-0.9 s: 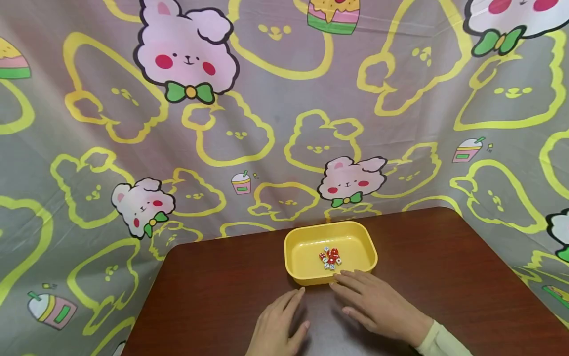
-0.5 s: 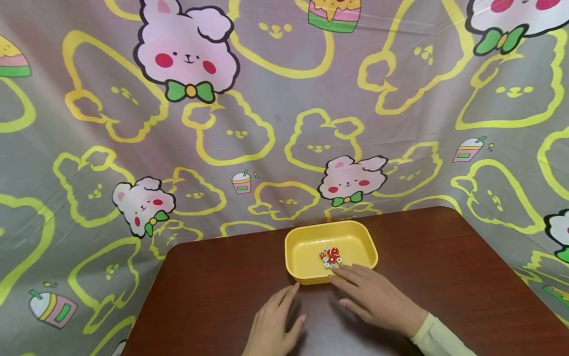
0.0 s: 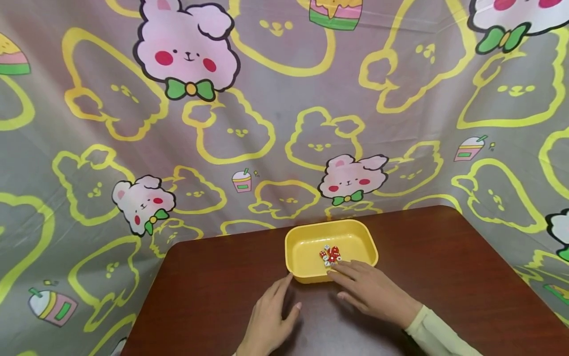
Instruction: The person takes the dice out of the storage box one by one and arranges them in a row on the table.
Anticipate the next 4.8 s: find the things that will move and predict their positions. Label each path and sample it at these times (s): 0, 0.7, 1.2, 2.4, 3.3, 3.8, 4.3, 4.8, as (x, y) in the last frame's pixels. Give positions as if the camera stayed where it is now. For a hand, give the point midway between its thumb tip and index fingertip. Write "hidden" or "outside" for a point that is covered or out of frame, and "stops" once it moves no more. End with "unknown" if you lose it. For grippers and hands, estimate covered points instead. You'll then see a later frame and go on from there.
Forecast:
left hand: (296, 290) (292, 279) (295, 273) (291, 264) stops
right hand: (333, 285) (330, 277) (330, 270) (331, 253) (325, 242) stops

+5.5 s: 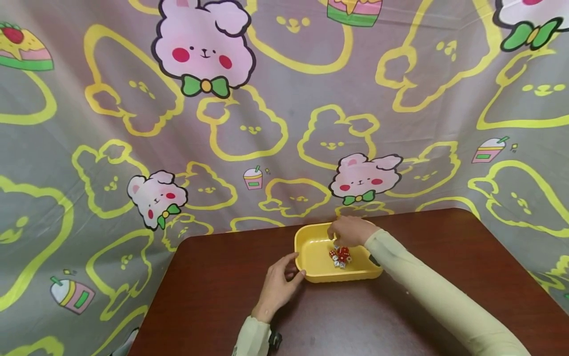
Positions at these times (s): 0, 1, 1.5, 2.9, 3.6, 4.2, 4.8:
small white die: (337, 247) hidden hidden (330, 237) (321, 244) hidden hidden
right hand: (333, 244) (333, 248) (335, 248) (331, 245) (323, 248) (320, 258) (315, 274)

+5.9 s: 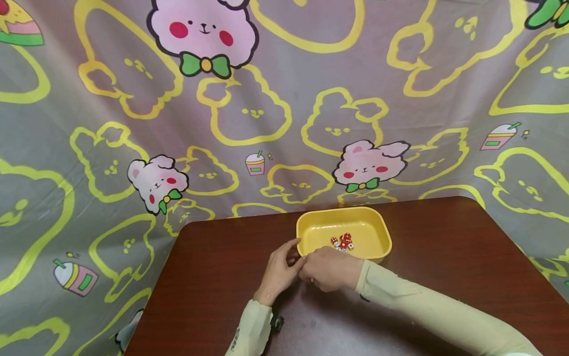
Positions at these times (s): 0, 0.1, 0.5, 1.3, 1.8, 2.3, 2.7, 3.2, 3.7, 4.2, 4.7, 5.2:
right hand: (315, 282) (314, 284) (315, 290) (316, 295) (318, 297) (318, 299) (318, 300) (316, 292) (318, 277) (322, 263) (325, 251) (330, 245)

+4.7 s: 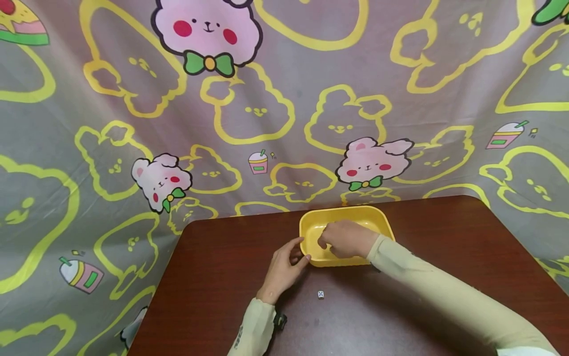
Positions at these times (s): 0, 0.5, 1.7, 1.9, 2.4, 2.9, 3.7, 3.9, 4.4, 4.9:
right hand: (328, 250) (333, 244) (338, 242) (338, 243) (339, 244) (338, 243) (338, 243) (337, 242) (333, 243) (333, 244)

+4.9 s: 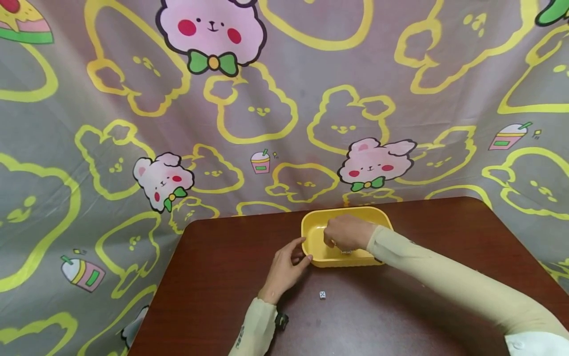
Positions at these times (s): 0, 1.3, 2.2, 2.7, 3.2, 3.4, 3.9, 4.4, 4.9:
right hand: (335, 245) (333, 264) (339, 278) (343, 285) (342, 293) (344, 293) (345, 295) stops

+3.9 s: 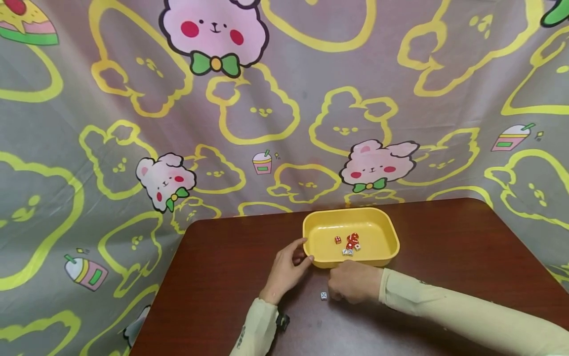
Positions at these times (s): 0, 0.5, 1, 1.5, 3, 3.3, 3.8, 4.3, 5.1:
right hand: (347, 297) (346, 300) (347, 301) (346, 299) (343, 276) (339, 270) (341, 261) (341, 256) (344, 249)

